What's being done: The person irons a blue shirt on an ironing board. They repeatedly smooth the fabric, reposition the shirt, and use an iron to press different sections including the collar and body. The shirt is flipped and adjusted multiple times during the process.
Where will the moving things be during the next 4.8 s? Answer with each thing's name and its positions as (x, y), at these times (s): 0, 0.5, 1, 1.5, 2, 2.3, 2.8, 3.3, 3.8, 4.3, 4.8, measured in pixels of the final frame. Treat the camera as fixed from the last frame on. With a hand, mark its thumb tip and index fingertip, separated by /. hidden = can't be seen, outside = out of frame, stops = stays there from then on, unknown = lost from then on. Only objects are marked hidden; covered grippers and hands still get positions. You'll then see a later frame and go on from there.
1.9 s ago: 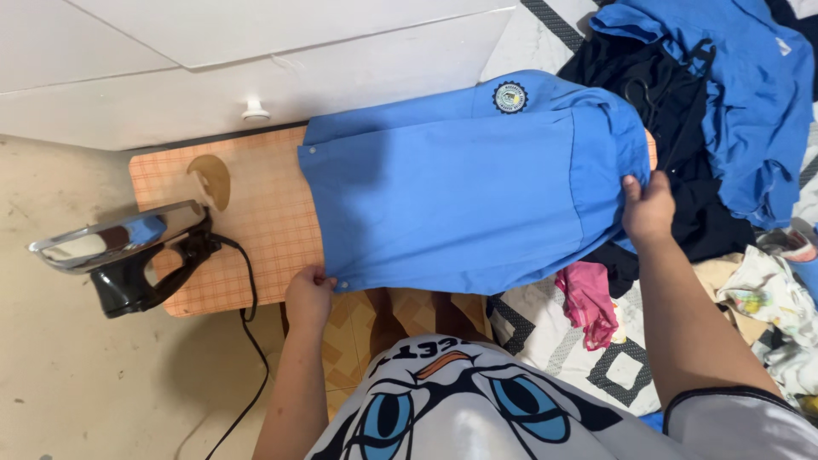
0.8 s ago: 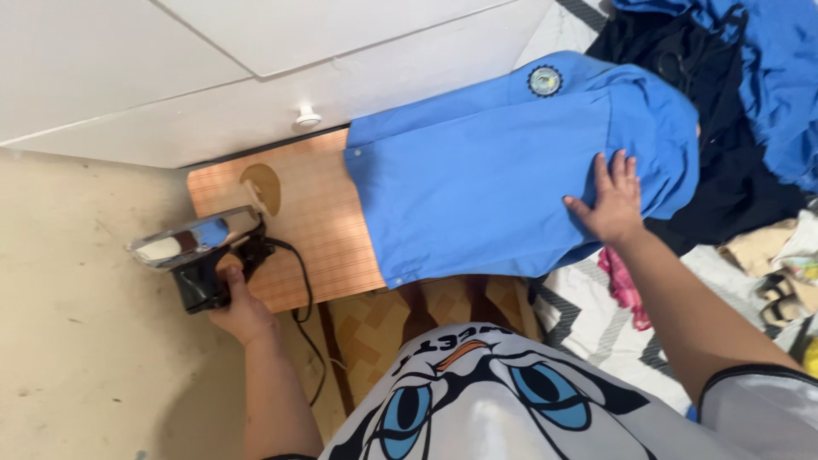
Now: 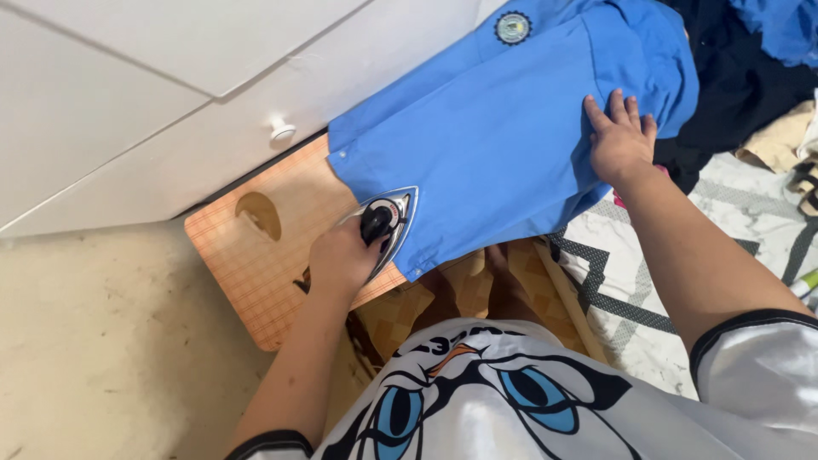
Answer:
blue button-up shirt with round badge: (498, 141) (482, 149) (485, 127) (470, 136) (466, 136) (466, 143) (460, 143) (481, 140) (465, 151) (479, 158) (481, 154)
black and chrome clothes iron: (373, 234) (437, 195) (538, 137) (600, 108) (580, 132) (609, 110) (575, 121) (572, 161) (628, 135) (459, 211) (466, 206)
left hand: (385, 236)/(366, 231) (431, 208)/(413, 201) (522, 164)/(499, 158) (590, 136)/(567, 128) (557, 160)/(536, 152) (598, 135)/(576, 124) (555, 143)/(529, 139) (558, 192)/(535, 179) (608, 160)/(592, 157) (442, 243)/(421, 230) (468, 231)/(441, 226)
right hand: (594, 137)/(587, 99) (618, 109)/(628, 94) (628, 105)/(645, 93) (634, 105)/(660, 90) (645, 95)/(648, 95) (645, 94)/(649, 90) (649, 93)/(651, 88) (653, 93)/(656, 84) (648, 104)/(649, 91) (643, 100)/(646, 89) (650, 97)/(653, 85)

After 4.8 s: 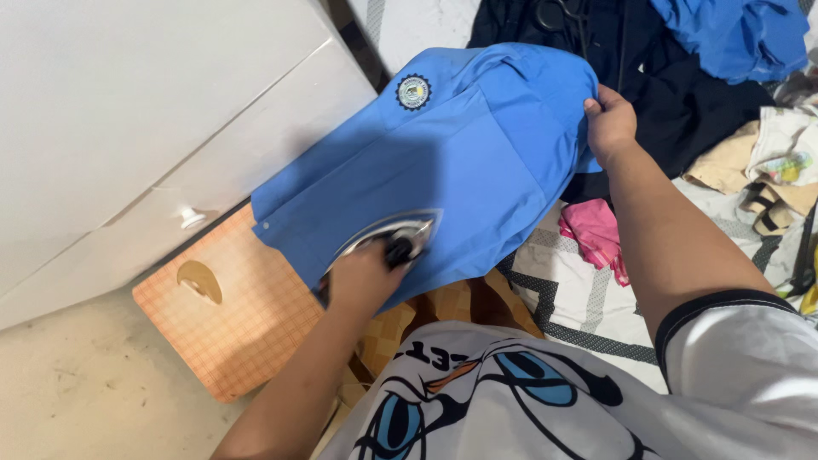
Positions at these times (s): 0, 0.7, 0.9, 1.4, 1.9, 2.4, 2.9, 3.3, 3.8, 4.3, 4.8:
blue button-up shirt with round badge: (432, 172) (439, 179) (433, 177) (401, 165) (442, 165) (472, 151) (429, 180) (429, 180) (429, 180) (425, 190) (428, 189)
black and chrome clothes iron: (383, 253) (326, 274) (349, 249) (493, 138) (323, 256) (158, 360) (100, 333) (151, 343) (189, 320) (199, 324) (199, 324)
left hand: (409, 263)/(384, 261) (351, 274)/(330, 269) (367, 253)/(346, 251) (519, 142)/(492, 137) (347, 255)/(325, 258) (193, 341)/(176, 346) (154, 316)/(147, 318) (204, 327)/(199, 325) (262, 314)/(235, 330) (329, 297)/(313, 307) (336, 293)/(337, 297)
right hand: (586, 99)/(589, 86) (592, 99)/(597, 86) (590, 98)/(594, 87) (588, 97)/(590, 86) (592, 81)/(609, 73) (604, 87)/(615, 79) (550, 126)/(582, 88) (441, 185)/(446, 139) (459, 208)/(456, 167) (574, 138)/(603, 110) (573, 148)/(588, 145)

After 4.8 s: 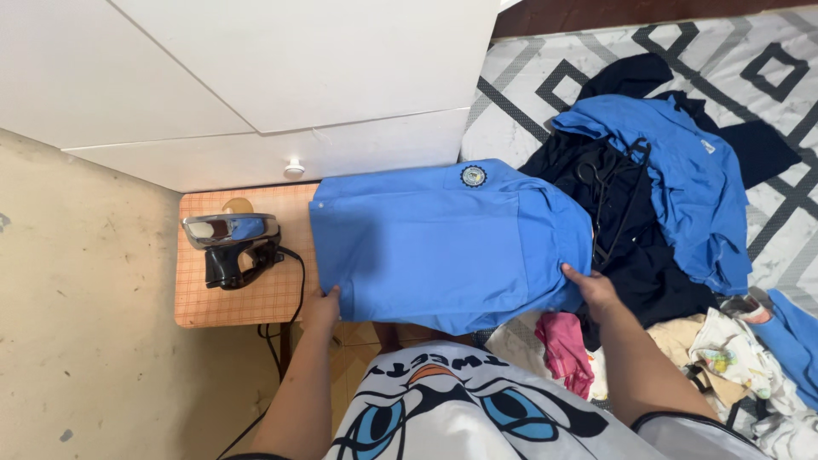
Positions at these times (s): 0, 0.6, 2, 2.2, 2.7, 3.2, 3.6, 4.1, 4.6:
blue button-up shirt with round badge: (445, 245) (464, 237) (467, 231) (467, 226) (465, 231) (457, 234) stops
left hand: (335, 286)/(329, 292) (322, 259)/(331, 258) (325, 237)/(327, 232) (329, 219)/(327, 220) (343, 270)/(321, 247) (343, 290)/(341, 266) (355, 271)/(350, 265) (376, 247)/(372, 221) (335, 268)/(332, 270)
right hand: (564, 266)/(574, 272) (613, 222)/(596, 227) (597, 211)/(593, 203) (608, 205)/(605, 196) (584, 258)/(590, 250) (559, 271)/(562, 267) (526, 266)/(529, 260) (515, 217)/(505, 191) (509, 266)/(517, 260)

